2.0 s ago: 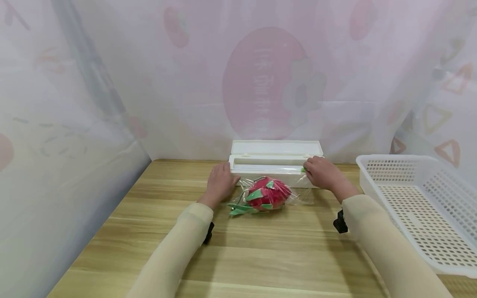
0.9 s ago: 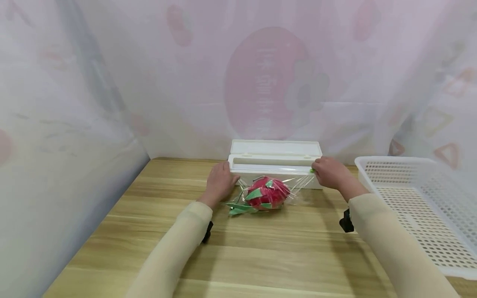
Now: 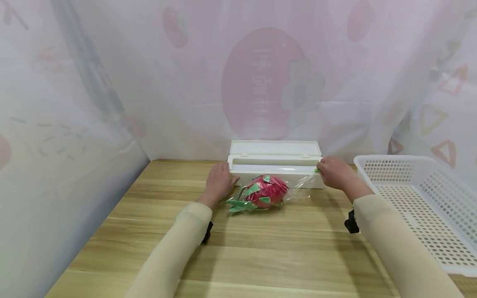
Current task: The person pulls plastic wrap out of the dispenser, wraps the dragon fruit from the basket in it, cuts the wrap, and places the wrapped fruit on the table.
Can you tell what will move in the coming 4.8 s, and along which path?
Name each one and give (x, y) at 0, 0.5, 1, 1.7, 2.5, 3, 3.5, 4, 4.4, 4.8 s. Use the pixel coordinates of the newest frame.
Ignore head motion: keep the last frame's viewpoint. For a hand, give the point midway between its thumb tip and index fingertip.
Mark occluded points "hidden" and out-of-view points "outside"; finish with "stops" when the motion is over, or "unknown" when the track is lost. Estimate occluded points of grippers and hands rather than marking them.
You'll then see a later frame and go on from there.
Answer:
left hand: (227, 172) (227, 172) (226, 172) (227, 172) (227, 172) (227, 172) (226, 171) (233, 175) (236, 177) (235, 178)
right hand: (314, 172) (315, 172) (316, 172) (321, 173) (321, 172) (319, 172) (316, 170) (308, 172) (302, 175) (304, 175)

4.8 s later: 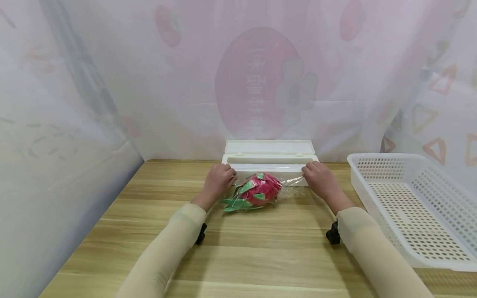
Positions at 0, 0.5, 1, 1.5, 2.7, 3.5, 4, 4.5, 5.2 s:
clear plastic wrap sheet: (265, 187) (264, 188) (264, 189) (262, 190) (258, 190) (258, 190) (259, 192) (260, 196) (258, 198)
left hand: (229, 176) (228, 178) (229, 181) (229, 182) (234, 189) (235, 194) (234, 193) (231, 194) (228, 195)
right hand: (298, 172) (298, 172) (297, 177) (290, 190) (275, 192) (270, 180) (273, 182) (275, 186) (269, 182)

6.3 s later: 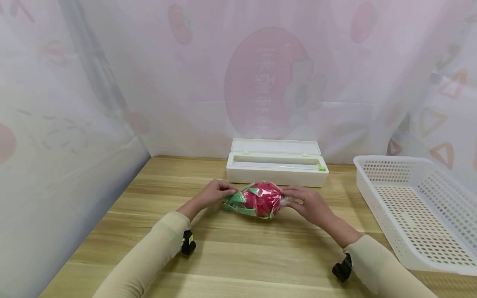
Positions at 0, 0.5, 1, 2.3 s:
left hand: (231, 191) (233, 197) stops

